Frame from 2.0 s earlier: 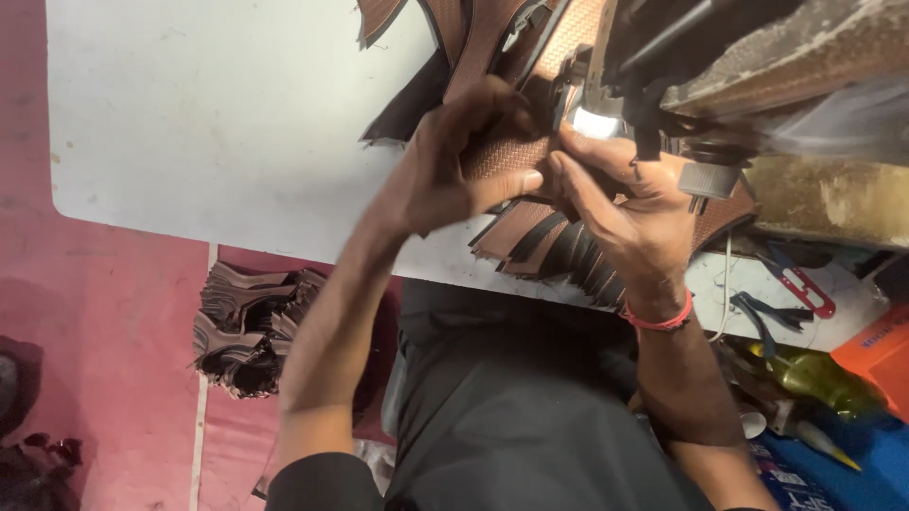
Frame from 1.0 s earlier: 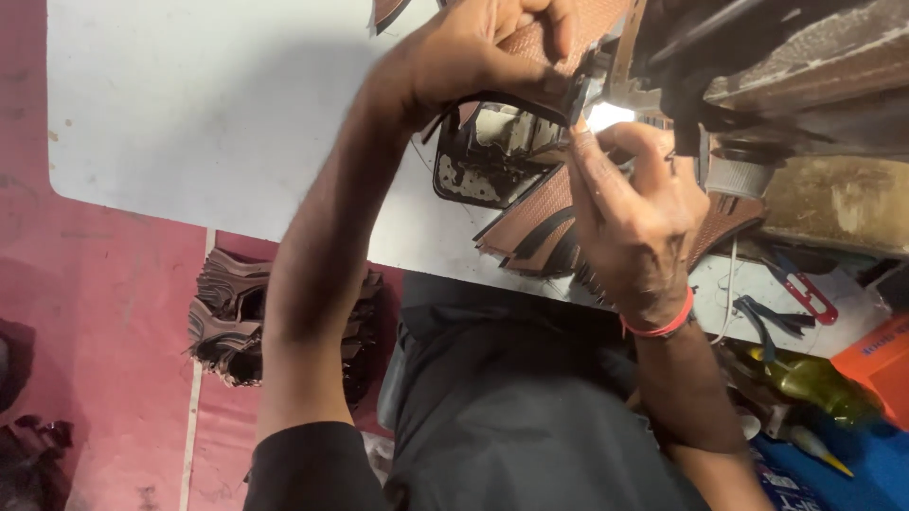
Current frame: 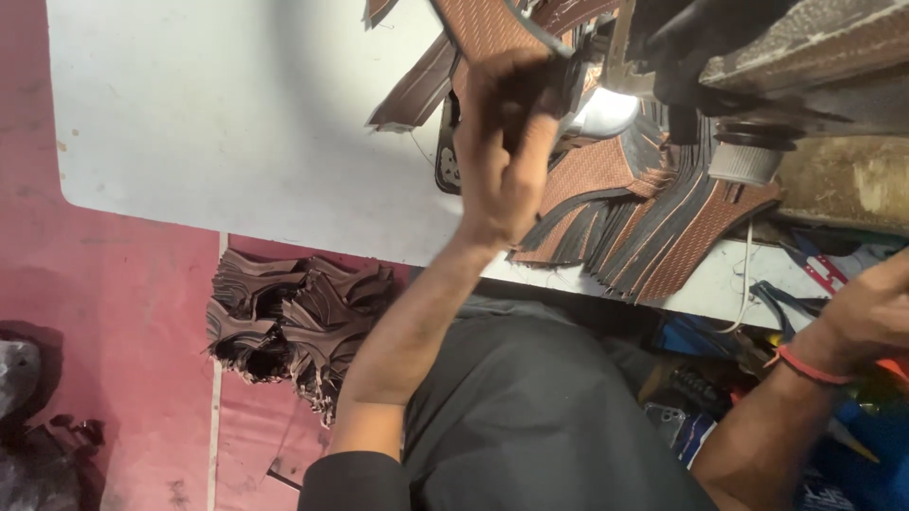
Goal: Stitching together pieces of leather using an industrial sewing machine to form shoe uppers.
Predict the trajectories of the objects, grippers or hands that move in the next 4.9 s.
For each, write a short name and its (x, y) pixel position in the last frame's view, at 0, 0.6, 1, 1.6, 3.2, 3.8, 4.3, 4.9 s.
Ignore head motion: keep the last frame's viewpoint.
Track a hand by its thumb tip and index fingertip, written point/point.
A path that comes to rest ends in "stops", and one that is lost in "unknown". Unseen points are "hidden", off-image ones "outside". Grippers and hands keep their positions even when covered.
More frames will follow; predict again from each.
brown woven leather shoe upper: (514, 64) (530, 58) (527, 54) (516, 86) (544, 72) (540, 33) (554, 21) (536, 146)
left hand: (541, 100)/(529, 65) (543, 118)/(544, 83) (543, 107)/(536, 74) (553, 121)/(547, 96) (558, 120)/(574, 46) (560, 76)/(540, 21) (563, 56)/outside (579, 148)/(572, 80)

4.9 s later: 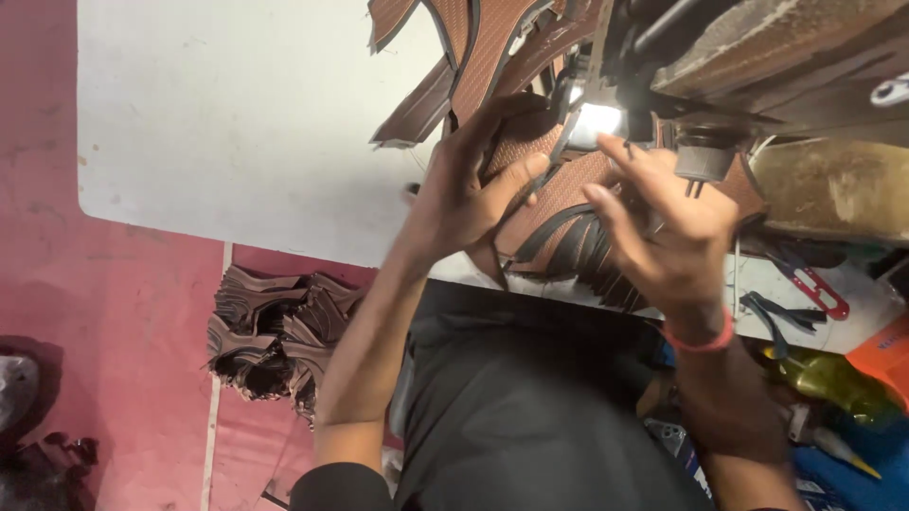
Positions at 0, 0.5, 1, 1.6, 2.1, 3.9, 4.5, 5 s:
brown woven leather shoe upper: (514, 163) (526, 177) (527, 154) (541, 135) (521, 107) (557, 35) (546, 29) (546, 29)
brown woven leather shoe upper: (739, 192) (739, 192) (739, 192) (739, 192) (739, 192) (739, 192) (771, 206) (731, 214)
left hand: (553, 165)/(546, 103) (521, 159)/(505, 92) (517, 159)/(507, 104) (519, 146)/(504, 93) (528, 152)/(480, 95) (558, 92)/(559, 53) (718, 265)/(720, 199) (639, 259)/(659, 207)
right hand: (596, 184)/(610, 138) (545, 163)/(558, 128) (542, 163)/(558, 130) (543, 159)/(556, 125) (547, 159)/(554, 130) (901, 289)/(897, 284) outside (770, 197)/(795, 162)

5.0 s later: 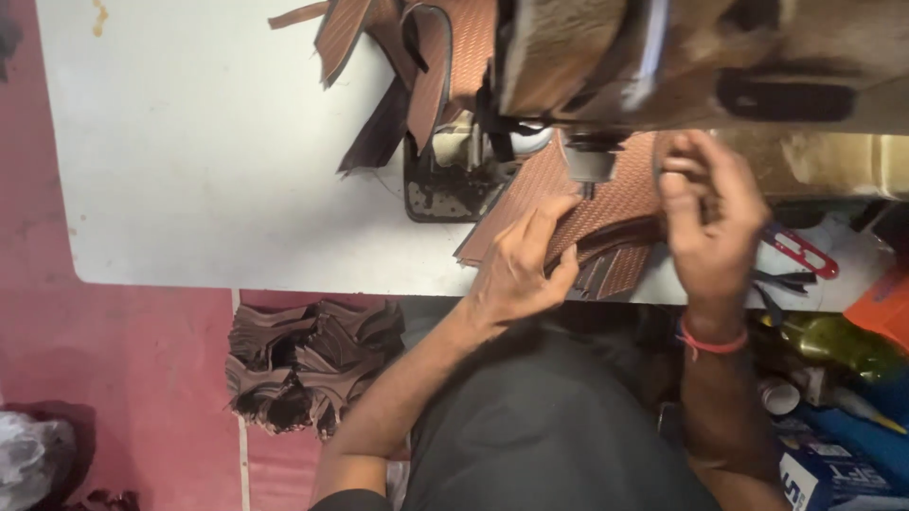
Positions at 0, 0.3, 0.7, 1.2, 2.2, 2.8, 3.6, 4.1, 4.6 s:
brown woven leather shoe upper: (466, 43) (466, 43) (466, 43) (466, 43) (443, 38) (397, 39) (364, 71) (364, 71) hidden
brown woven leather shoe upper: (618, 199) (602, 221) (464, 222) (450, 231) (450, 209) (440, 199) (433, 188) (415, 158) (419, 115)
left hand: (570, 250)/(573, 199) (528, 285)/(549, 245) (463, 203)/(446, 162) (452, 172)/(437, 133) (447, 71)/(440, 27) (377, 30)/(376, 14) (462, 223)/(396, 155) (445, 189)/(432, 167) (438, 141)/(427, 112)
right hand: (675, 174)/(694, 137) (620, 179)/(630, 150) (487, 221)/(484, 227) (655, 207)/(663, 192) (465, 200)/(484, 162) (464, 188)/(467, 140) (463, 181)/(461, 146) (459, 187)/(453, 150) (452, 195)/(442, 164)

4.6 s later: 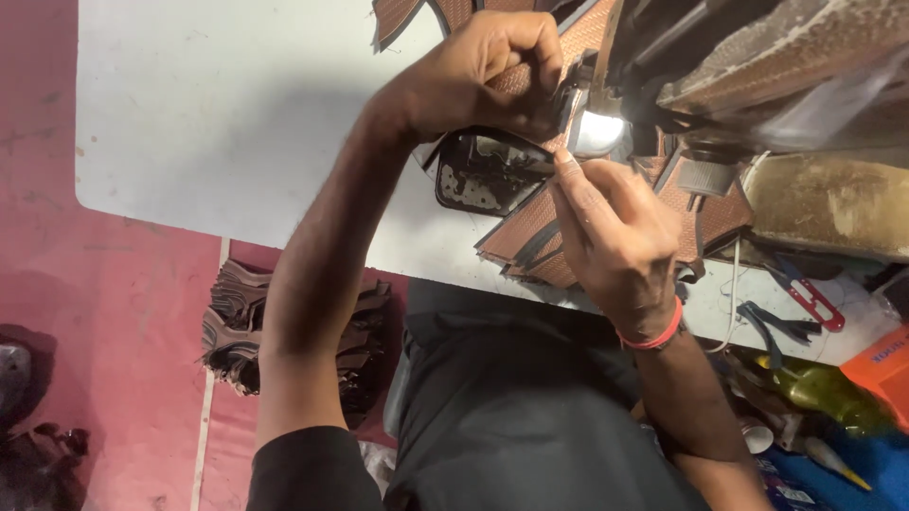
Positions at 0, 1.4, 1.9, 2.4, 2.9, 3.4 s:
brown woven leather shoe upper: (547, 92) (515, 82) (530, 81) (542, 84) (508, 117) (537, 111)
left hand: (548, 124)/(547, 90) (537, 128)/(537, 82) (542, 142)/(545, 105) (554, 127)/(554, 101) (552, 152)/(541, 120) (546, 177)/(534, 140)

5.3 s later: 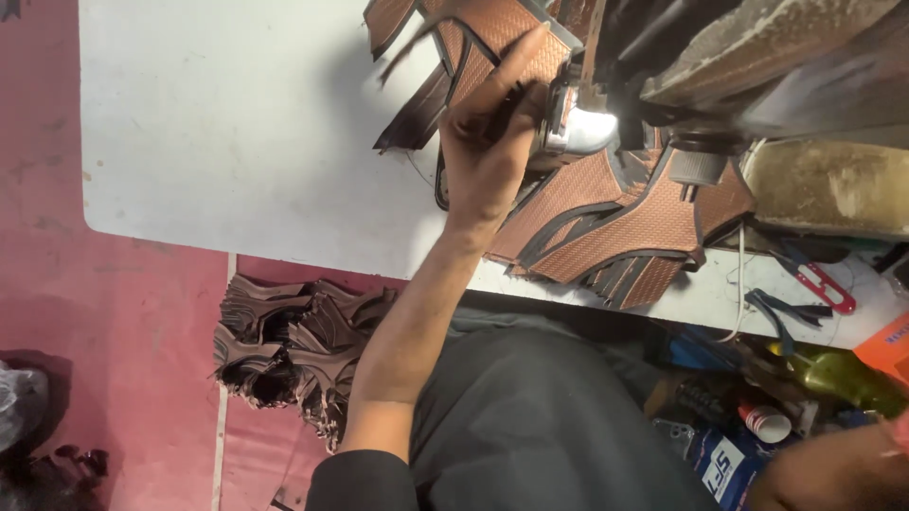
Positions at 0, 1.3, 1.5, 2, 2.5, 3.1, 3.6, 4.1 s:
brown woven leather shoe upper: (523, 43) (542, 44) (509, 170) (522, 184) (529, 161) (535, 141) (526, 112) (530, 84)
left hand: (548, 93)/(534, 44) (538, 34)/(541, 36) (534, 143)/(539, 84) (517, 173)/(509, 116) (512, 173)/(503, 122) (513, 162)/(499, 112) (523, 147)/(479, 82) (513, 187)/(511, 146)

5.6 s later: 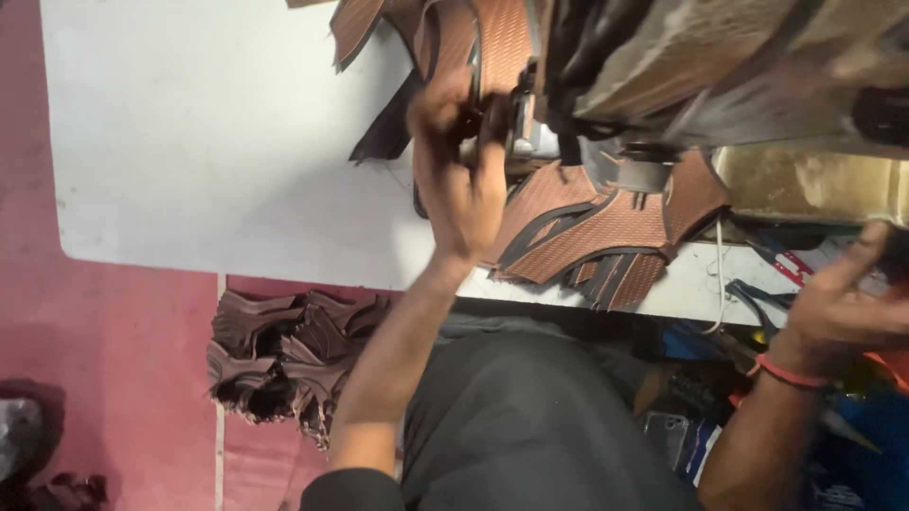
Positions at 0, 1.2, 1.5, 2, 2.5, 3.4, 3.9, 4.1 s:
brown woven leather shoe upper: (500, 43) (488, 36) (488, 36) (488, 36) (488, 36) (441, 31) (460, 25) (455, 28)
brown woven leather shoe upper: (625, 224) (566, 224) (494, 231) (484, 241) (488, 242) (499, 200) (475, 206) (477, 220)
left hand: (501, 118)/(484, 94) (550, 288)/(552, 247) (496, 199)/(486, 166) (494, 184)/(478, 142) (487, 172)/(475, 134) (479, 17)/outside (447, 34)/outside (422, 60)/(416, 21)
right hand: (865, 250)/(903, 252) (600, 228)/(592, 223) (513, 228)/(511, 213) (865, 302)/(848, 311) (868, 261)/(843, 275) (512, 151)/(534, 123) (488, 176)/(508, 150) (494, 195)/(522, 140)

